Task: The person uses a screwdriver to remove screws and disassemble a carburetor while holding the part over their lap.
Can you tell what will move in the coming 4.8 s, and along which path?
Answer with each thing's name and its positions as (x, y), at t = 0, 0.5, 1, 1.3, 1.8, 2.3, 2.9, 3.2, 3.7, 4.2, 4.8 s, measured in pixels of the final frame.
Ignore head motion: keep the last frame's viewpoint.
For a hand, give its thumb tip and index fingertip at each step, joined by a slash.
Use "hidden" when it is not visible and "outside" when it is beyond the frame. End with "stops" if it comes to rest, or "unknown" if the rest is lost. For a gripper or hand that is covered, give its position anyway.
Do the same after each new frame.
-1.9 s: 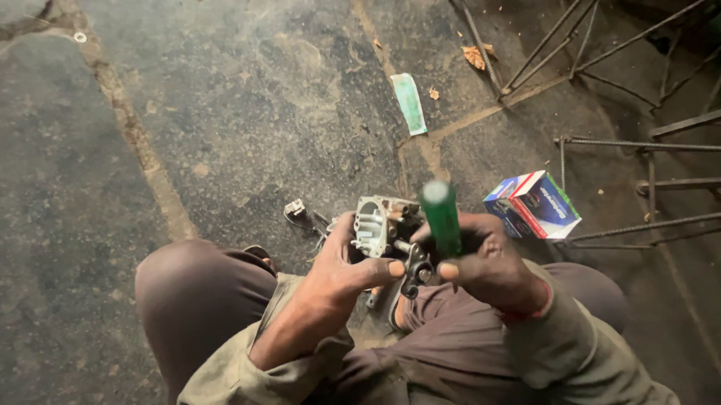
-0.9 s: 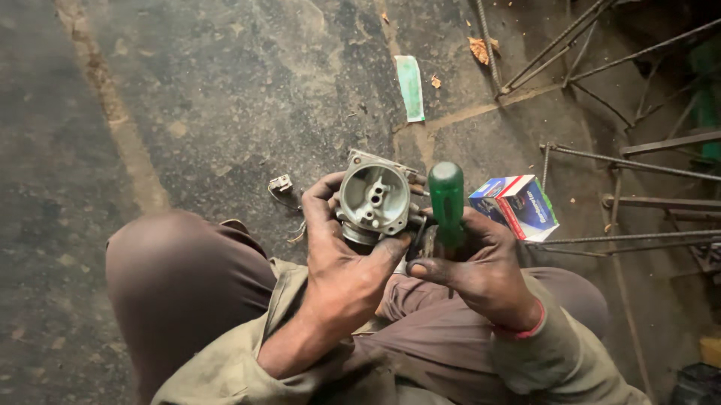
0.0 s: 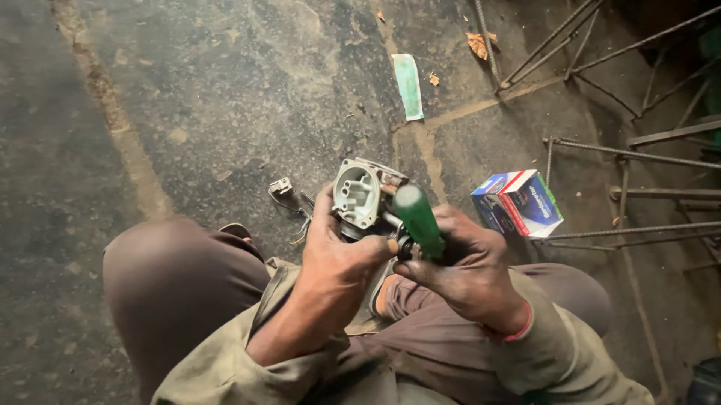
grey metal carburetor body: (367, 199) (376, 198) (374, 196) (353, 193) (312, 173) (308, 170) (311, 169) (278, 163) (264, 164) (256, 162) (259, 160)
green-handled screwdriver: (420, 223) (413, 235) (397, 248) (365, 244) (350, 228) (390, 157) (383, 202) (397, 198) (399, 166) stops
left hand: (389, 239)/(371, 181) (382, 245)/(374, 186) (382, 227)/(375, 200) (363, 222)/(355, 197) (311, 203)/(319, 179) (312, 184)/(312, 169) (317, 180)/(314, 164) (277, 174)/(280, 157) (256, 175)/(261, 160) (259, 183)/(254, 171) (265, 184)/(277, 178)
right hand: (403, 269)/(407, 240) (405, 274)/(405, 243) (400, 278)/(403, 238) (386, 270)/(385, 224) (353, 267)/(366, 203) (382, 178)/(384, 176) (361, 224)/(377, 206) (369, 214)/(388, 200) (342, 182)/(345, 175) (336, 245)/(339, 223) (301, 226)/(313, 205)

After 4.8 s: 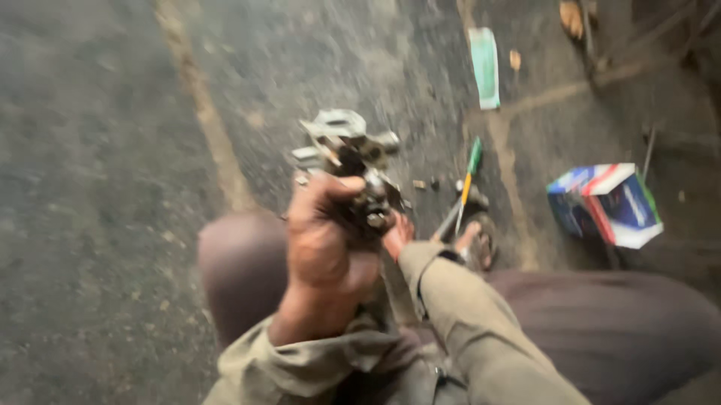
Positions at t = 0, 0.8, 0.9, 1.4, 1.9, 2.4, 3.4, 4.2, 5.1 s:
grey metal carburetor body: (344, 154) (358, 119) (364, 119) (434, 122) (430, 123) (429, 122) (426, 126) (434, 130) (434, 131)
small dark adjusting screw: hidden (415, 108) (427, 113) (479, 173) (473, 167) (471, 171) (476, 172) (477, 180) (475, 181)
left hand: (348, 179)/(360, 173) (360, 109)/(368, 111) (357, 116)/(366, 124) (450, 144)/(457, 120) (448, 147)/(425, 130) (463, 160)/(458, 159) (459, 163)/(455, 159) (455, 155)/(451, 155) (445, 149)/(437, 126)
right hand: (365, 213)/(378, 193) (399, 121)/(391, 108) (427, 130)/(416, 110) (469, 187)/(469, 167) (471, 180)/(468, 160) (471, 181)/(476, 164) (473, 183)/(483, 165) (477, 190)/(487, 174) (476, 189)/(484, 176)

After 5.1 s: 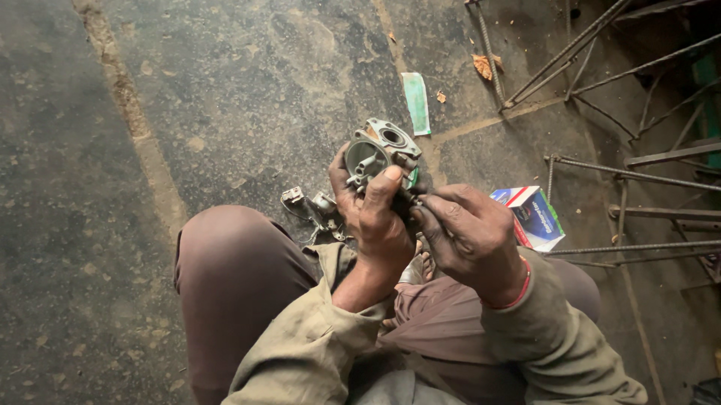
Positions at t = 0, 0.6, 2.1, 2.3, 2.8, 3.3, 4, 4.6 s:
grey metal carburetor body: (380, 158) (382, 156) (383, 163) (380, 165) (369, 169) (370, 171) (380, 171) (377, 172)
small dark adjusting screw: (417, 201) (419, 197) (421, 204) (418, 206) (411, 210) (411, 209) (422, 216) (414, 211)
left hand: (390, 173)/(382, 153) (393, 173)/(379, 146) (391, 161)/(372, 144) (412, 170)/(372, 151) (396, 167)/(357, 154) (396, 164)/(360, 151) (405, 168)/(369, 152) (388, 165)/(363, 150)

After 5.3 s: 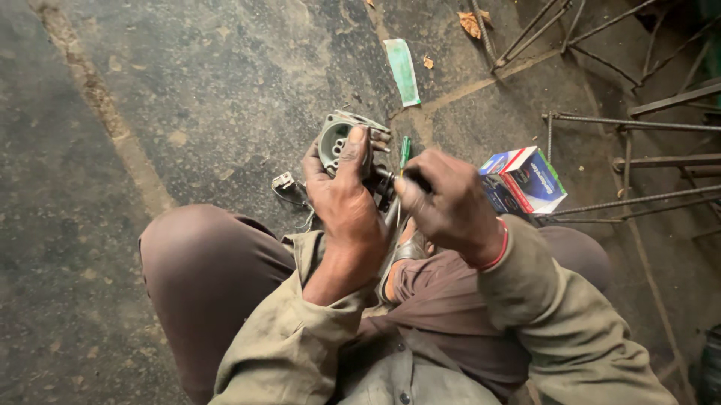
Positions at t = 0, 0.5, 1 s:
left hand: (354, 136)/(339, 126) (358, 139)/(352, 134) (309, 145)/(344, 134)
right hand: (400, 185)/(408, 178) (400, 169)/(411, 179) (385, 178)/(389, 195)

